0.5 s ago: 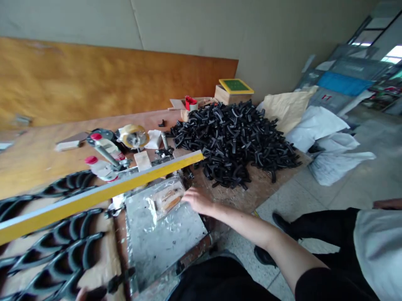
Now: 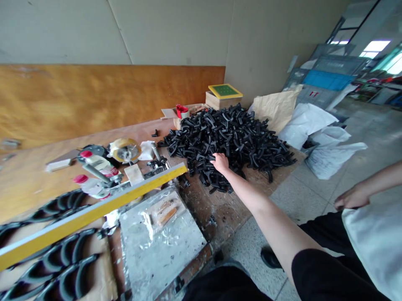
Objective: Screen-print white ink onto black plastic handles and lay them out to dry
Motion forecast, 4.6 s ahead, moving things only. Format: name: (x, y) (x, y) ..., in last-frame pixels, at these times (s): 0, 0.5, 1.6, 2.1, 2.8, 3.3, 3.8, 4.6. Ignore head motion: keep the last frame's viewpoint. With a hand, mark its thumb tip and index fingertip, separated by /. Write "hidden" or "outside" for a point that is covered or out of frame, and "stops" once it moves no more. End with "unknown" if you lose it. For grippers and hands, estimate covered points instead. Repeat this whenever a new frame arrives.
yellow-edged screen printing frame: (107, 205) (107, 205) (107, 205) (107, 205) (107, 205) (107, 205) (107, 205) (145, 237)
black plastic handle: (212, 158) (202, 182) (194, 230) (199, 233) (176, 230) (155, 221) (158, 218) hidden
right hand: (212, 161)/(212, 156) (201, 184)/(198, 177) (212, 194)/(206, 189) (202, 196)/(201, 197) (183, 240)/(177, 229) (166, 219)/(157, 221) (166, 218)/(160, 217) (184, 185)/(179, 185)

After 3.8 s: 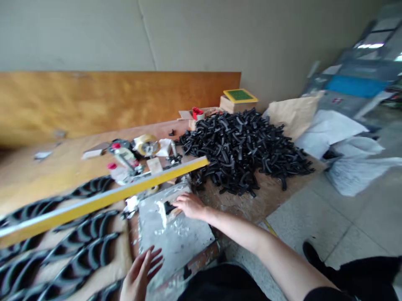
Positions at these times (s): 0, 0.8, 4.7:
yellow-edged screen printing frame: (119, 194) (171, 216) (171, 220)
right hand: (178, 208)/(173, 206) (197, 180)/(192, 180) unknown

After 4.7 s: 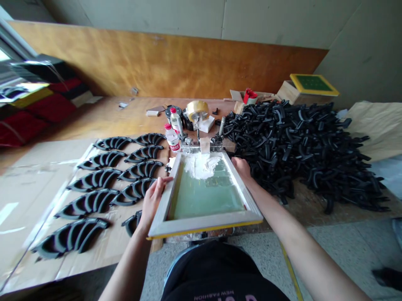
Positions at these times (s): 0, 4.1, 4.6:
small wooden squeegee: (205, 145) hidden (204, 175)
left hand: (165, 179)/(172, 178) (178, 192)/(175, 186) (177, 192)/(175, 187)

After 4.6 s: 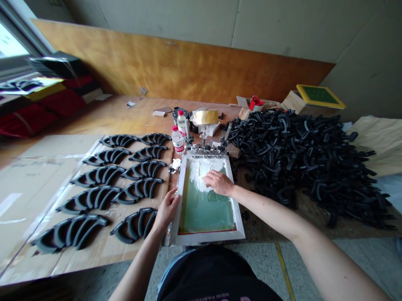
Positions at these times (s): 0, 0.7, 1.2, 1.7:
yellow-edged screen printing frame: (208, 198) (211, 154) (233, 147) (233, 147)
small wooden squeegee: (208, 179) (210, 139) stops
black plastic handle: hidden (211, 179) (183, 207) hidden
left hand: (180, 194)/(178, 189) (166, 153)/(175, 154) (184, 209)/(192, 213) unknown
right hand: (208, 181)/(207, 183) (230, 163)/(229, 160) (194, 209)/(191, 207) (144, 239)/(149, 223)

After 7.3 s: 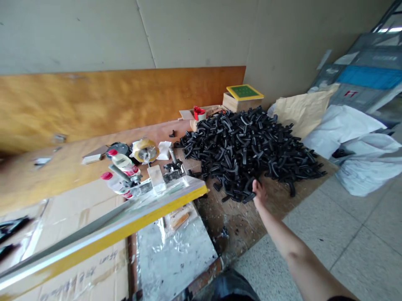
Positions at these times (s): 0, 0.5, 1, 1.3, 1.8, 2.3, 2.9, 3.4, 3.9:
yellow-edged screen printing frame: (119, 217) (119, 217) (119, 217) (119, 217) (119, 217) (147, 258) (161, 255) (161, 256) (146, 199)
small wooden squeegee: (156, 176) (156, 176) (156, 176) (156, 176) (156, 176) (156, 176) (169, 222) (161, 208) (155, 174)
black plastic handle: hidden hidden (228, 170) (197, 193) (170, 218) hidden hidden hidden (175, 215)

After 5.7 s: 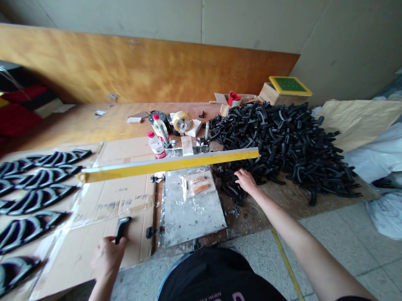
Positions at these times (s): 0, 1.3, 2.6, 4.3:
yellow-edged screen printing frame: (176, 164) (176, 164) (191, 192) (187, 163)
black plastic handle: (122, 227) (129, 220) hidden (115, 227)
black plastic handle: hidden (231, 182) hidden (196, 182)
left hand: (129, 233)/(117, 237) (137, 223)/(137, 223) (138, 188)/(153, 186) (140, 169)/(149, 165)
right hand: (239, 181)/(237, 176) (233, 188)/(230, 178) (219, 161)/(217, 157) (205, 179)/(203, 173)

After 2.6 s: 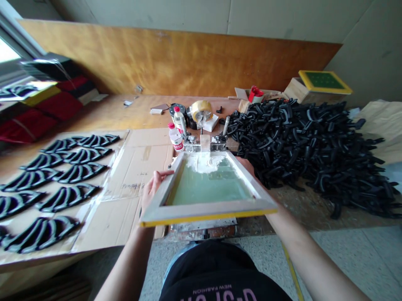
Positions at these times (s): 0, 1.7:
yellow-edged screen printing frame: (207, 184) (209, 155)
left hand: (161, 174)/(172, 174) (164, 156)/(171, 153)
right hand: (234, 158)/(233, 154) (219, 174)/(218, 168)

